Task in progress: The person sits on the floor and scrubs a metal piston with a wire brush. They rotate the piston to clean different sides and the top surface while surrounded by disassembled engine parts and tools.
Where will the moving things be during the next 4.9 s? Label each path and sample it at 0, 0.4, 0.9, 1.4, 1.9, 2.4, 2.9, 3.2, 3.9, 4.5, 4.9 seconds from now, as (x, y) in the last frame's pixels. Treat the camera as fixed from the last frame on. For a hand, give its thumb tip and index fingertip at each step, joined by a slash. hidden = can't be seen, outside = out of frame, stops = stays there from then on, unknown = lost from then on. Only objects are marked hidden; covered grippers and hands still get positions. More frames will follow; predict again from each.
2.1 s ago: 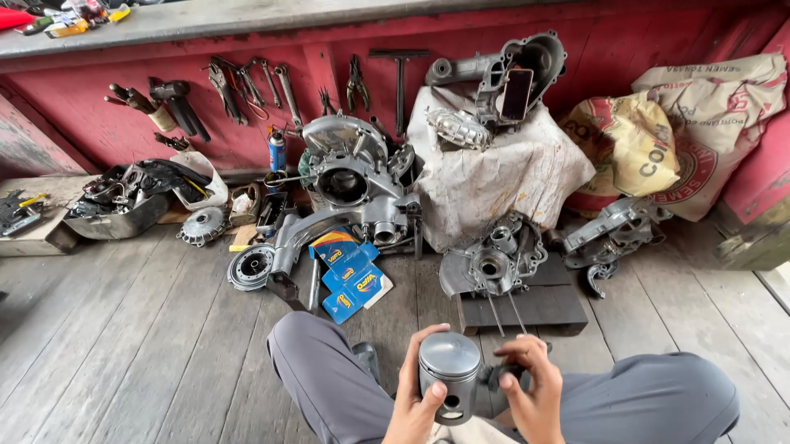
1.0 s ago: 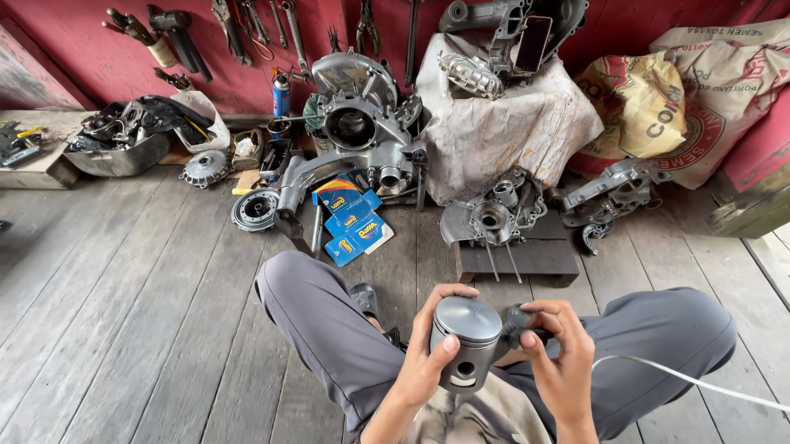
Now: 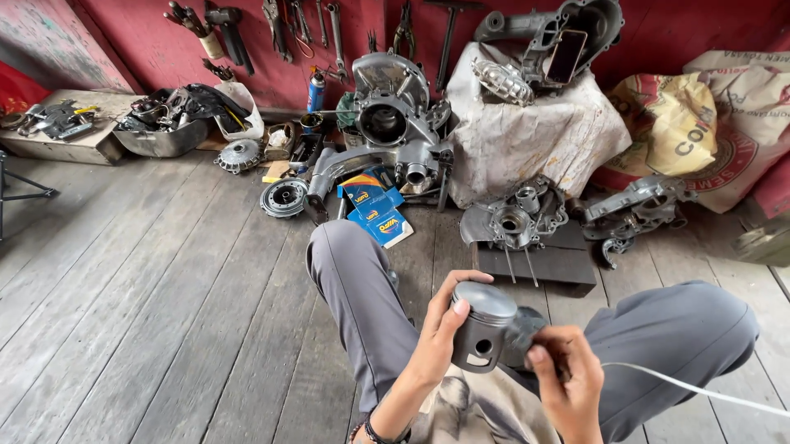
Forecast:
silver metal piston: (481, 324) (480, 334) (471, 316) (462, 312) (472, 333) (475, 346) (489, 358) (487, 357) (481, 354) (485, 357) (494, 346)
black-handled wire brush: (539, 350) (546, 368) (530, 372) (523, 376) (540, 366) (536, 385) (544, 393) (542, 393) (537, 403) (540, 401) (548, 382)
left hand: (467, 298)/(490, 282) (476, 311)/(490, 295) (464, 310)/(465, 270) (457, 334)/(442, 260) (480, 367)/(470, 286) (482, 359)/(494, 297) (504, 372)/(508, 314) (500, 374)/(508, 314) (491, 366)/(502, 309) (497, 367)/(508, 312) (511, 365)/(507, 302)
right hand: (536, 347)/(536, 344) (529, 366)/(531, 367) (509, 366)/(520, 374) (506, 371)/(513, 376) (536, 355)/(537, 363) (520, 389)/(517, 374) (519, 406)/(524, 385) (519, 401)/(523, 386) (510, 411)/(519, 395) (509, 410)/(519, 398) (521, 389)/(531, 375)

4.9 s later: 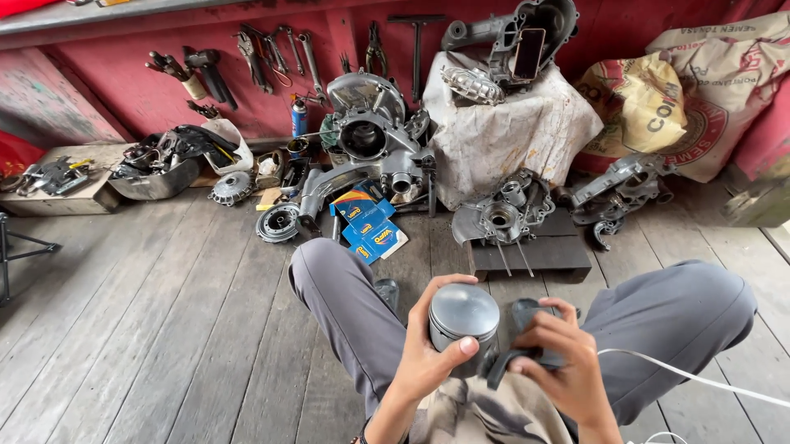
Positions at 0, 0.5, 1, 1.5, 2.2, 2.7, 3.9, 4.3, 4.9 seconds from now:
silver metal piston: (464, 326) (472, 305) (470, 279) (474, 245) (472, 239) (476, 242) (476, 242) (473, 243) (467, 241)
black-handled wire brush: (528, 358) (559, 321) (556, 313) (573, 247) (542, 232) (542, 244) (556, 219) (546, 232) (538, 228)
left hand: (477, 339)/(475, 285) (500, 326)/(474, 269) (494, 292)/(474, 251) (496, 261)/(474, 220) (493, 252)/(470, 215) (498, 258)/(479, 219) (490, 255)/(481, 221) (496, 262)/(479, 221) (487, 258)/(469, 218)
right hand: (503, 367)/(514, 354) (557, 320)/(569, 303) (571, 306)/(549, 304) (569, 247)/(538, 245) (534, 233)/(520, 240) (529, 237)/(520, 253) (547, 212)/(537, 229) (537, 224)/(528, 244) (529, 217)/(521, 237)

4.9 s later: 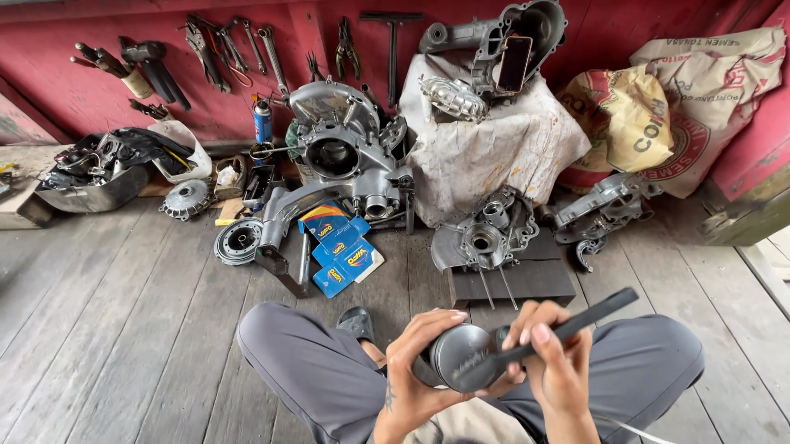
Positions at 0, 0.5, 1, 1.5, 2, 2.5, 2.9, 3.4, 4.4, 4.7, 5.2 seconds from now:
black-handled wire brush: (547, 338) (556, 319) (555, 318) (555, 326) (543, 347) (533, 357) (539, 349) (537, 362) (550, 356) (562, 348) (550, 364)
left hand: (486, 388)/(462, 321) (488, 402)/(464, 327) (484, 384)/(464, 329) (481, 383)/(468, 333) (485, 381)/(469, 328) (476, 367)/(460, 323) (495, 392)/(472, 329) (489, 383)/(466, 326) (498, 402)/(469, 328) stops
right hand: (536, 326)/(524, 343) (547, 309)/(534, 325) (555, 300)/(541, 322) (550, 311)/(537, 333) (534, 334)/(521, 353) (524, 343)/(515, 363) (533, 332)/(524, 355) (531, 346)/(520, 372) (551, 342)/(534, 363) (564, 332)/(547, 351) (548, 351)/(529, 368)

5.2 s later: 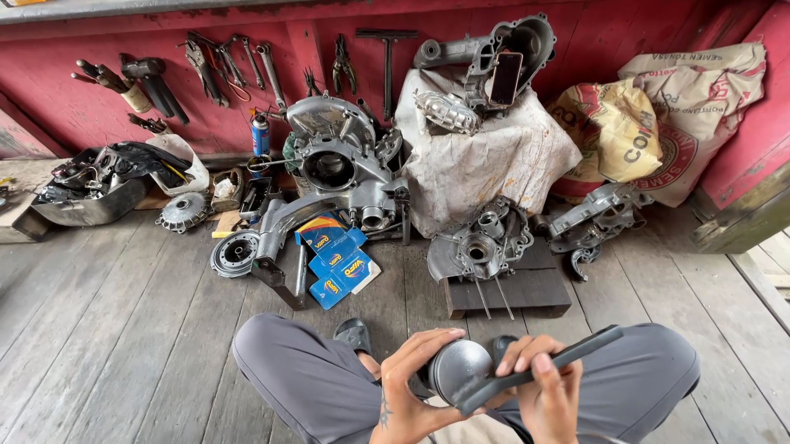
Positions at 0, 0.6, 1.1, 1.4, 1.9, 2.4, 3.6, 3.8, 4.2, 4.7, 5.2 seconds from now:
black-handled wire brush: (539, 369) (536, 327) (535, 328) (532, 361) (534, 358) (547, 352) (535, 363) (544, 341) (537, 364) (539, 362) (551, 354)
left hand: (489, 406)/(461, 333) (488, 405)/(460, 332) (488, 407)/(464, 337) (483, 392)/(457, 329) (472, 399)/(448, 329) (481, 424)/(464, 344) (478, 409)/(458, 339) (482, 422)/(462, 341) (477, 405)/(456, 334) (479, 402)/(455, 334) (483, 411)/(458, 336)
right hand: (537, 356)/(520, 373) (531, 315)/(514, 333) (526, 315)/(513, 336) (523, 347)/(515, 368) (527, 342)/(517, 367) (542, 336)/(531, 360) (529, 345)/(519, 371) (538, 324)/(525, 349) (527, 349)/(518, 375) (527, 350)/(515, 371) (540, 342)/(525, 363)

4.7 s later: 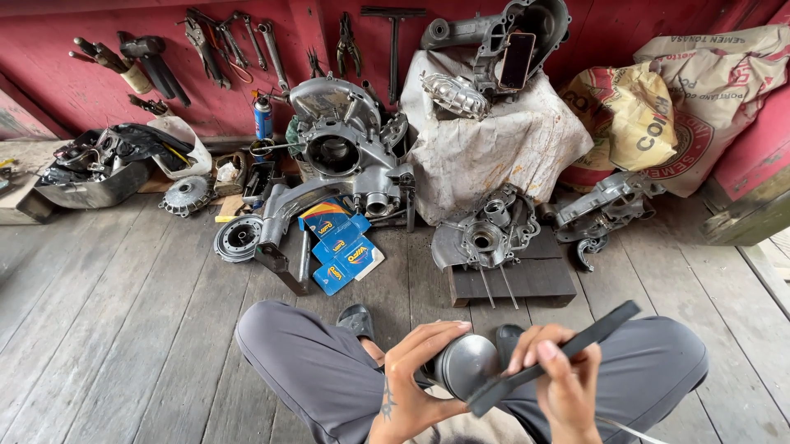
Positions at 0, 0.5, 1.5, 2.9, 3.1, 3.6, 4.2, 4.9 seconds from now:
black-handled wire brush: (553, 358) (566, 350) (568, 340) (551, 348) (563, 349) (564, 353) (573, 330) (548, 355)
left hand: (491, 399)/(467, 328) (495, 407)/(470, 330) (496, 403)/(469, 329) (500, 419)/(477, 338) (498, 413)/(473, 335) (498, 419)/(474, 336) stops
right hand: (541, 345)/(528, 366) (555, 337)/(538, 358) (558, 325)/(542, 346) (540, 331)/(525, 355) (555, 333)/(541, 357) (558, 338)/(544, 362) (564, 317)/(550, 338) (536, 342)/(523, 366)

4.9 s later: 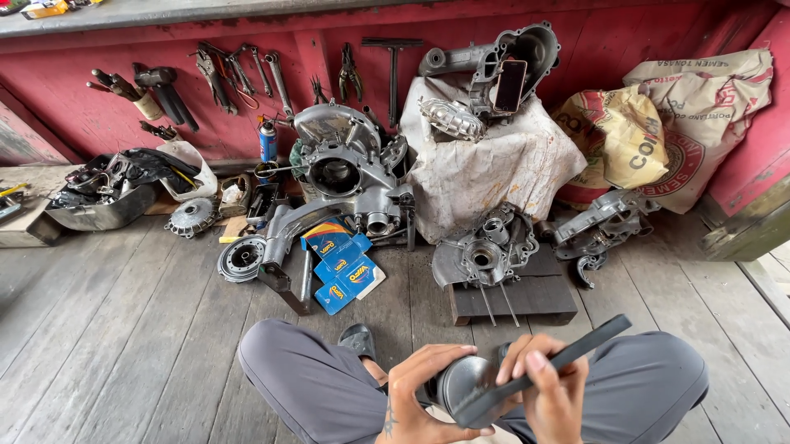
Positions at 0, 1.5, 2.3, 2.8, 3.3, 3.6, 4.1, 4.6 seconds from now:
silver metal piston: (467, 390) (451, 376) (476, 161) (447, 186) (447, 202) (439, 197) (440, 191) (416, 182)
black-handled wire brush: (543, 368) (573, 303) (573, 96) (503, 167) (495, 181) (500, 174) (501, 172) (464, 172)
left hand: (496, 434)/(473, 349) (471, 410)/(455, 341) (442, 131)/(488, 137) (423, 163)/(452, 168) (427, 179)/(451, 189) (419, 175)/(448, 180) (417, 172)/(446, 172) (396, 171)/(418, 165)
right hand: (531, 355)/(519, 380) (569, 298)/(539, 297) (555, 91)/(549, 91) (502, 160)/(494, 170) (487, 181)/(484, 184) (494, 174)/(490, 176) (491, 175)/(487, 177) (459, 172)/(453, 176)

